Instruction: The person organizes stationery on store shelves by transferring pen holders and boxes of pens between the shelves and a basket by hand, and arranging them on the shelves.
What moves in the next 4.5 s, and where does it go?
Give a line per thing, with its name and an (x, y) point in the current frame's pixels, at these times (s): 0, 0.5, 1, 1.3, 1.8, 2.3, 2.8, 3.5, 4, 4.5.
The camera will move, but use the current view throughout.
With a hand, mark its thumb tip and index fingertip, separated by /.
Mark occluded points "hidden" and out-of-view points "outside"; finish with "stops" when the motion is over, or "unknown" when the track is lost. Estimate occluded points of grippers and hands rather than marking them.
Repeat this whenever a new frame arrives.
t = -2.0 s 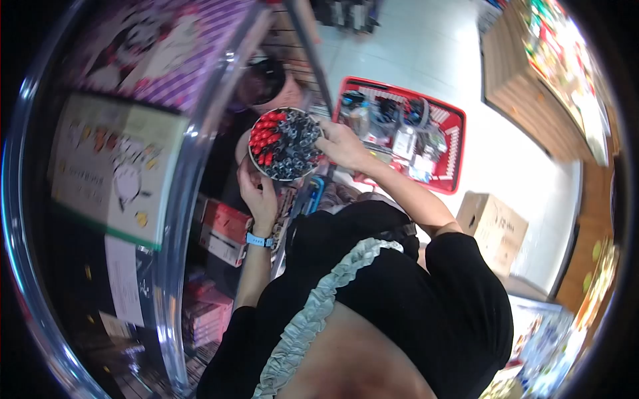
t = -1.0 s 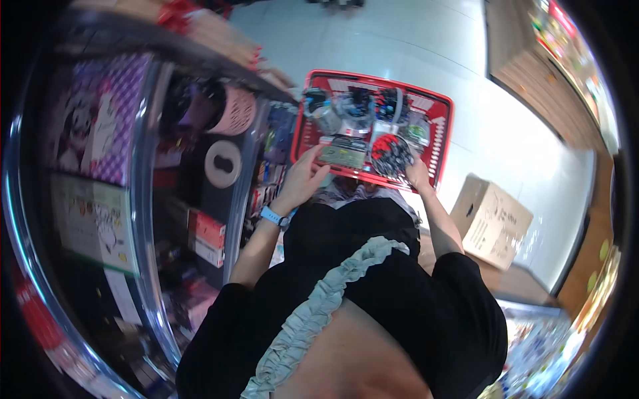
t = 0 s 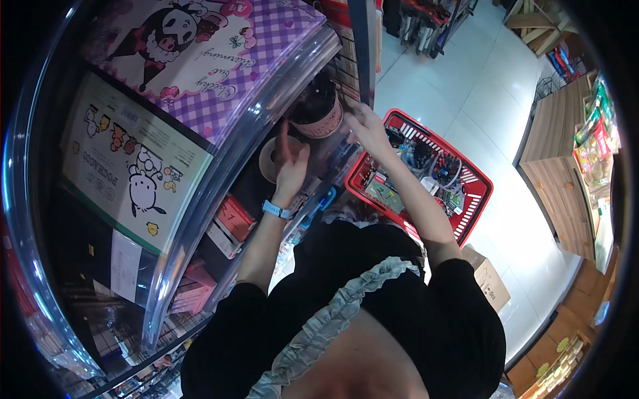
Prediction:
pink pen holder with black pens: (318, 108) (318, 110) (316, 106) (313, 105) (342, 130) (391, 176) (388, 185) (387, 188) stops
left hand: (307, 147)/(285, 121) (308, 150)/(286, 123) (308, 152)/(286, 123) (312, 153)/(289, 125) (313, 158)/(308, 143) (364, 184)/(365, 170) (366, 198)/(366, 177) (355, 192)/(354, 176) (312, 145)/(305, 126) (270, 128)/(268, 117)
right hand: (349, 119)/(348, 112) (330, 98)/(334, 90) (329, 98)/(332, 107) (330, 110)/(337, 113) (373, 140)/(369, 127) (411, 187)/(410, 174) (407, 196)/(414, 179) (417, 195)/(417, 181) (370, 141)/(366, 131) (294, 87)/(296, 86)

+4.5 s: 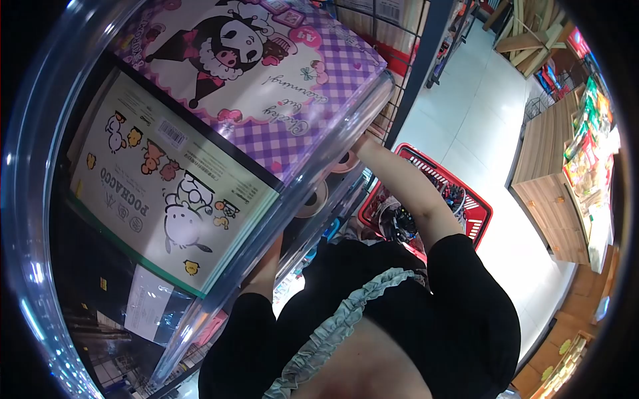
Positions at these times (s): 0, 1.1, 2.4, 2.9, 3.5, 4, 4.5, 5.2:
purple pen holder with pens: hidden hidden (488, 223) (488, 218) (473, 223) (443, 226) (456, 245) (463, 247)
left hand: (298, 162)/(294, 150) (300, 163)/(298, 154) (405, 220)/(407, 211) (409, 221)/(408, 213) (404, 219)/(404, 210) (413, 223)/(414, 215) (442, 239)/(445, 225) (451, 240)/(443, 228)
right hand: (322, 121)/(322, 120) (337, 132)/(335, 127) (484, 240)/(483, 235) (486, 234)/(483, 230) (475, 241)/(477, 230) (452, 239)/(455, 228) (457, 258)/(461, 247) (460, 253)/(471, 232)

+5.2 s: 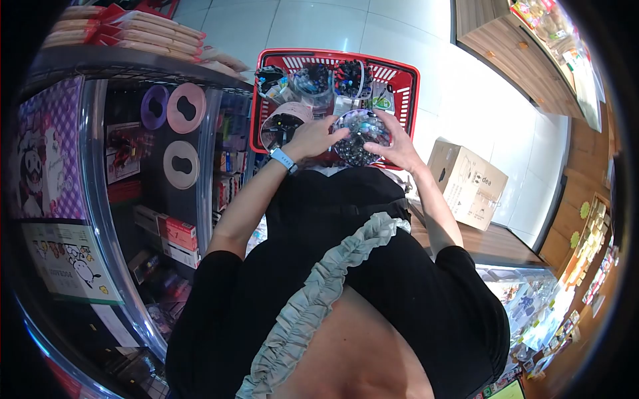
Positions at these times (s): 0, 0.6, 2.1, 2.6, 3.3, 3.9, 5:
left hand: (347, 133)/(337, 120) (356, 134)/(344, 124) (358, 142)/(347, 116) (356, 154)/(348, 109) (353, 153)/(348, 109) (362, 147)/(348, 112) (358, 151)/(349, 118)
right hand: (368, 145)/(376, 111) (362, 134)/(370, 108) (364, 129)/(371, 109) (375, 150)/(382, 118) (366, 147)/(382, 118) (367, 150)/(381, 116) (376, 129)/(377, 118)

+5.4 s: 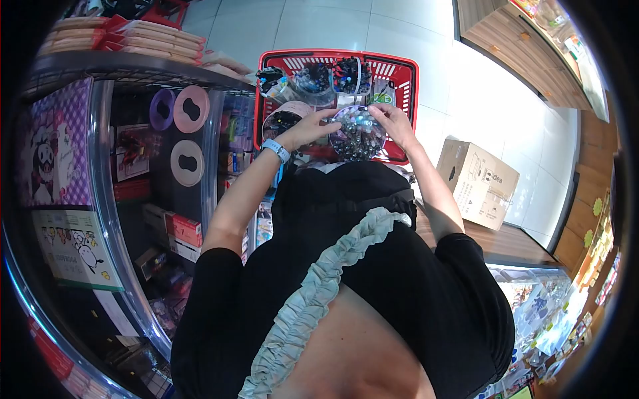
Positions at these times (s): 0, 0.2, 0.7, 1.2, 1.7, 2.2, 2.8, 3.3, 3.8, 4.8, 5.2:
purple pen holder with pens: (356, 133) (357, 132) (356, 133) (356, 132) (357, 133) (354, 130) (295, 108) (158, 126) (151, 119) (139, 107) (139, 107)
left hand: (343, 125)/(344, 113) (339, 121)/(343, 114) (338, 121)/(341, 114) (325, 140)/(329, 127) (330, 144)/(335, 136) (331, 143)/(337, 133) (270, 141)/(262, 115) (177, 154)/(173, 144) (168, 143)/(160, 140) (171, 126)/(167, 122) (249, 135)/(244, 125)
right hand: (371, 110)/(372, 109) (369, 109)/(371, 109) (373, 108)/(372, 109) (387, 127)/(383, 120) (384, 133)/(382, 121) (380, 126)/(379, 112) (344, 106)/(335, 95) (202, 110)/(203, 106) (154, 107)/(157, 106) (177, 122)/(177, 117) (289, 117)/(283, 112)

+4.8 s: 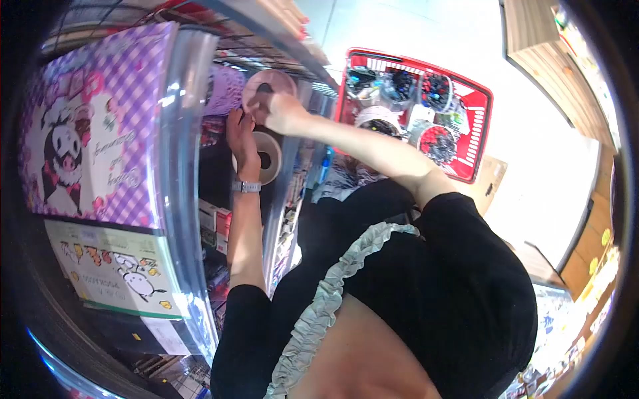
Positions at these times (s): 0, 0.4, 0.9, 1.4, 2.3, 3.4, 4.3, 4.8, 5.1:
pink pen holder with black pens: (378, 125) (378, 125) (377, 138) (377, 131) (344, 120) (248, 93) (264, 96) stops
left hand: (247, 114)/(238, 108) (340, 139)/(333, 126) (361, 147)/(357, 134) (361, 143)/(357, 127) (307, 125)/(307, 121) (219, 114)/(222, 108) (230, 132)/(245, 124) (347, 123)/(340, 113) (381, 132)/(378, 124)
right hand: (258, 111)/(256, 105) (396, 131)/(390, 125) (400, 147)/(401, 122) (397, 130)/(396, 115) (372, 158)/(381, 101) (274, 110)/(282, 79) (340, 119)/(336, 109) (445, 121)/(441, 119) (454, 130)/(454, 130)

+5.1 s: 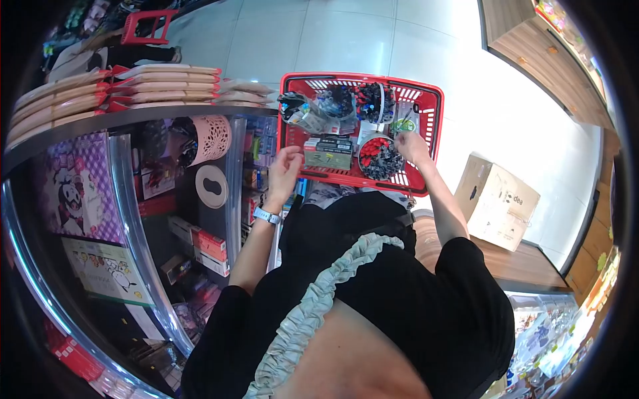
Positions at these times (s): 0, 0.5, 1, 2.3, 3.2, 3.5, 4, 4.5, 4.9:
cream pen holder with red and black pens: (380, 158) (379, 157) (379, 157) (197, 219) (207, 199) (209, 198) (198, 190) stops
left hand: (299, 157)/(298, 149) (310, 167)/(311, 162) (311, 175)/(311, 169) (207, 245)/(184, 236) (198, 214)/(195, 201) (199, 215)/(198, 201) (202, 211)/(203, 199) (213, 206)/(208, 201) (243, 205)/(231, 201)
right hand: (396, 140)/(398, 139) (399, 148)/(401, 143) (395, 145)/(394, 141) (214, 199)/(220, 203) (194, 184)/(206, 183) (194, 189)/(208, 185) (253, 191)/(255, 188) (348, 164)/(348, 164) (362, 151)/(362, 153)

